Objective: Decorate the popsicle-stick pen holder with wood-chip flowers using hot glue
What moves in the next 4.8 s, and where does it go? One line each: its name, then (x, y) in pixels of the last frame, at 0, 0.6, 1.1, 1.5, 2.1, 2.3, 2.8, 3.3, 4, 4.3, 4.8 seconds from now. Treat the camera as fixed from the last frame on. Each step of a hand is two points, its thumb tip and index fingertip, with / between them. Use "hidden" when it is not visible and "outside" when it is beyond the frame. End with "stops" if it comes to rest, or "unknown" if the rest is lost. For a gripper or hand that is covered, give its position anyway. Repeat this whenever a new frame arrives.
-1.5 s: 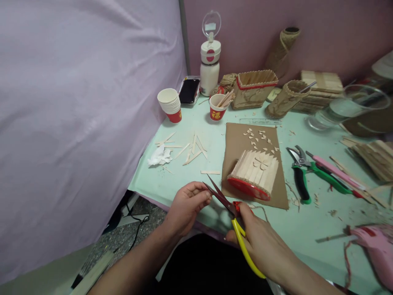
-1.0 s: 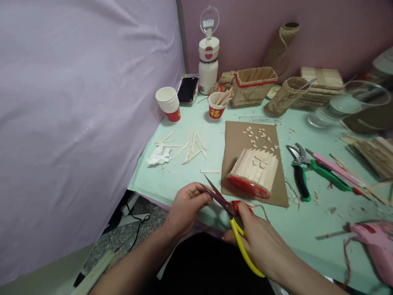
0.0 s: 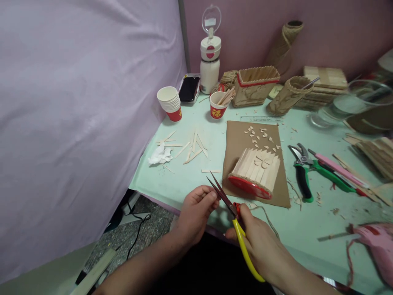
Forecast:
scissors with yellow and red handles: (236, 216) (241, 213) (241, 213) (241, 214) (241, 216) (241, 217) (247, 217) (242, 217) (242, 219) (243, 220) (246, 216)
left hand: (219, 191)/(217, 197) (220, 193)/(219, 195) (220, 193)/(220, 193) (222, 194)/(221, 194) (223, 195)/(222, 195) (223, 196)/(222, 195) (221, 196)/(220, 194) (223, 198)/(221, 194) (223, 200)/(222, 196) (225, 199)/(222, 197) (223, 193)/(221, 193)
right hand: (229, 228)/(235, 221) (239, 231)/(243, 220) (239, 230)/(244, 220) (238, 234)/(244, 222) (238, 234)/(242, 222) (238, 234)/(243, 224) (245, 234)/(249, 224) (240, 234)/(244, 221) (240, 234)/(245, 226) (240, 232)/(246, 228) (242, 230)/(250, 227)

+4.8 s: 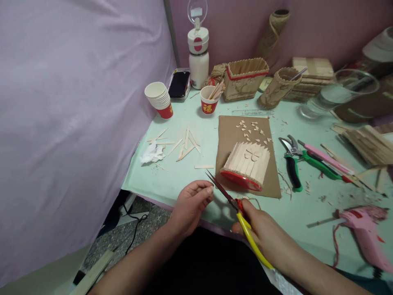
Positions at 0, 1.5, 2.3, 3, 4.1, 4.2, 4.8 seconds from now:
scissors with yellow and red handles: (238, 209) (238, 214) (237, 213) (240, 217) stops
small wood-chip petal: (212, 187) (212, 193) (213, 195) (214, 197) hidden hidden hidden
left hand: (214, 188)/(212, 188) (215, 194)/(208, 186) (216, 196)/(210, 189) (216, 198)/(209, 190) (214, 205)/(208, 178) stops
right hand: (234, 222)/(242, 220) (235, 222)/(240, 222) (231, 231)/(239, 219) (238, 230)/(243, 227) (242, 233)/(248, 225) stops

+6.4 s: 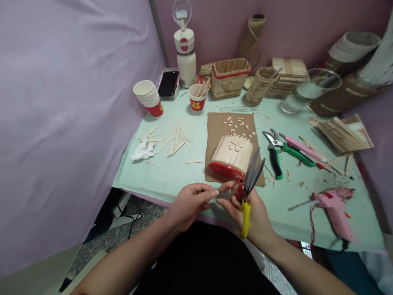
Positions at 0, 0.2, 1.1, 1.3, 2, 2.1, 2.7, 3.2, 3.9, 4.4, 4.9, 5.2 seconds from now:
scissors with yellow and red handles: (245, 196) (234, 192) (226, 201) (226, 201) (232, 199) (235, 193) (275, 179) (271, 174) (272, 176) (273, 177) (341, 159) (327, 153)
small wood-chip petal: (217, 193) (210, 188) (205, 187) (205, 187) (208, 182) (211, 173) (271, 138) (262, 144) (258, 148) (263, 145) (272, 148) (270, 142)
left hand: (219, 191)/(217, 194) (213, 188)/(211, 190) (206, 184)/(207, 185) (207, 184)/(207, 185) (210, 179)/(209, 181) (212, 172)/(210, 175) (276, 138)/(267, 139) (264, 147)/(263, 145) (257, 150)/(259, 150) (265, 149)/(266, 148) (279, 149)/(267, 149) (276, 140)/(266, 145)
right hand: (218, 199)/(228, 191) (216, 213)/(230, 197) (218, 225)/(230, 205) (217, 225)/(231, 206) (228, 212)/(234, 206) (228, 207)/(234, 200) (256, 194)/(272, 185) (254, 188)/(271, 180) (252, 188)/(271, 182) (254, 187)/(272, 185) (284, 156)/(301, 164) (275, 146)/(291, 149)

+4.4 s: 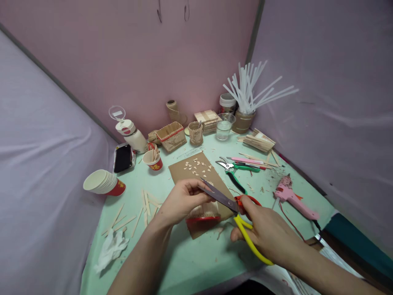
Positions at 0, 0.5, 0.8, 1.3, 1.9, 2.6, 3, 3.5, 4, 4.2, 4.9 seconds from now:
scissors with yellow and red handles: (237, 209) (254, 183) (246, 183) (251, 183) (248, 187) (236, 191) (227, 194) (226, 193) (227, 194) stops
small wood-chip petal: (211, 193) (217, 193) (213, 189) (217, 187) (217, 190) (209, 182) (205, 182) (206, 184) (206, 185) stops
left hand: (214, 196)/(214, 194) (220, 194)/(216, 194) (215, 188)/(213, 191) (217, 186)/(219, 191) (219, 188)/(220, 194) (209, 180)/(209, 183) (205, 178)/(205, 179) (209, 179)/(209, 179) stops
right hand: (231, 228)/(240, 217) (227, 196)/(240, 196) (218, 191)/(229, 188) (220, 186)/(236, 189) (220, 192)/(235, 192) (223, 208)/(235, 197) (219, 212)/(233, 200) (219, 209)/(231, 199) (219, 209)/(231, 200) (220, 209)/(232, 200) (221, 213)/(235, 203)

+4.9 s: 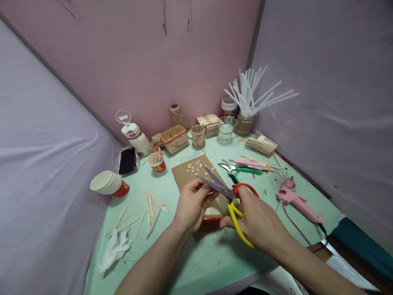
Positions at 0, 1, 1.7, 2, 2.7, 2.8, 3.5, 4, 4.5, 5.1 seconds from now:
scissors with yellow and red handles: (231, 197) (235, 200) (238, 204) (247, 187) (252, 189) (252, 186) (229, 195) (229, 196) (230, 196) (233, 198)
small wood-chip petal: (211, 186) (211, 187) (213, 189) (218, 189) (222, 194) (221, 193) (207, 184) (209, 185) stops
left hand: (213, 181)/(213, 182) (215, 183)/(215, 185) (216, 187)/(217, 188) (220, 189)/(218, 192) (225, 192)/(221, 196) (223, 190)/(220, 194) (210, 179)/(208, 181) (212, 179)/(211, 181) (212, 181)/(212, 182) (214, 183)/(212, 184)
right hand: (224, 214)/(237, 204) (230, 223)/(239, 206) (233, 219)/(243, 212) (234, 203)/(243, 202) (224, 194)/(234, 189) (224, 196)/(236, 190) (223, 210)/(234, 200) (223, 209)/(234, 202) (222, 209)/(235, 203) (224, 215)/(239, 204)

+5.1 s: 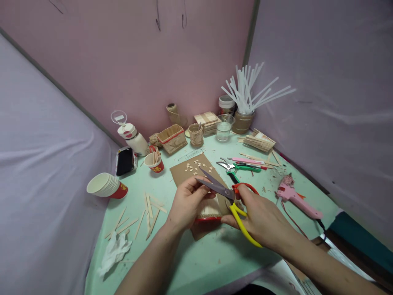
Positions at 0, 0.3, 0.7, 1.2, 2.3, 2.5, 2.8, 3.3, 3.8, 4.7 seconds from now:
scissors with yellow and red handles: (232, 197) (234, 199) (238, 201) (237, 199) (241, 205) (244, 200) (241, 188) (241, 183) (233, 170) (235, 170)
small wood-chip petal: (208, 188) (210, 189) (212, 189) (211, 190) (213, 193) (217, 192) (217, 191) (208, 185) (201, 179) (209, 189)
popsicle-stick pen holder with red base: (208, 207) (208, 207) (208, 207) (208, 207) (208, 207) (208, 207) (208, 207) (208, 207) (208, 207) (217, 204)
left hand: (212, 183)/(211, 183) (213, 184)/(212, 186) (215, 186)/(215, 188) (214, 186)/(213, 187) (217, 190)/(217, 192) (220, 190)/(218, 192) (220, 190)/(216, 191) (208, 182)/(207, 185) (202, 178)/(202, 180) (207, 187)/(205, 188)
right hand: (223, 215)/(238, 203) (226, 217)/(241, 206) (231, 214)/(244, 209) (234, 219)/(243, 206) (236, 217)/(247, 213) (238, 210)/(251, 210) (232, 200)/(245, 201) (246, 198)/(246, 195) (243, 179)/(242, 175) (225, 187)/(221, 182)

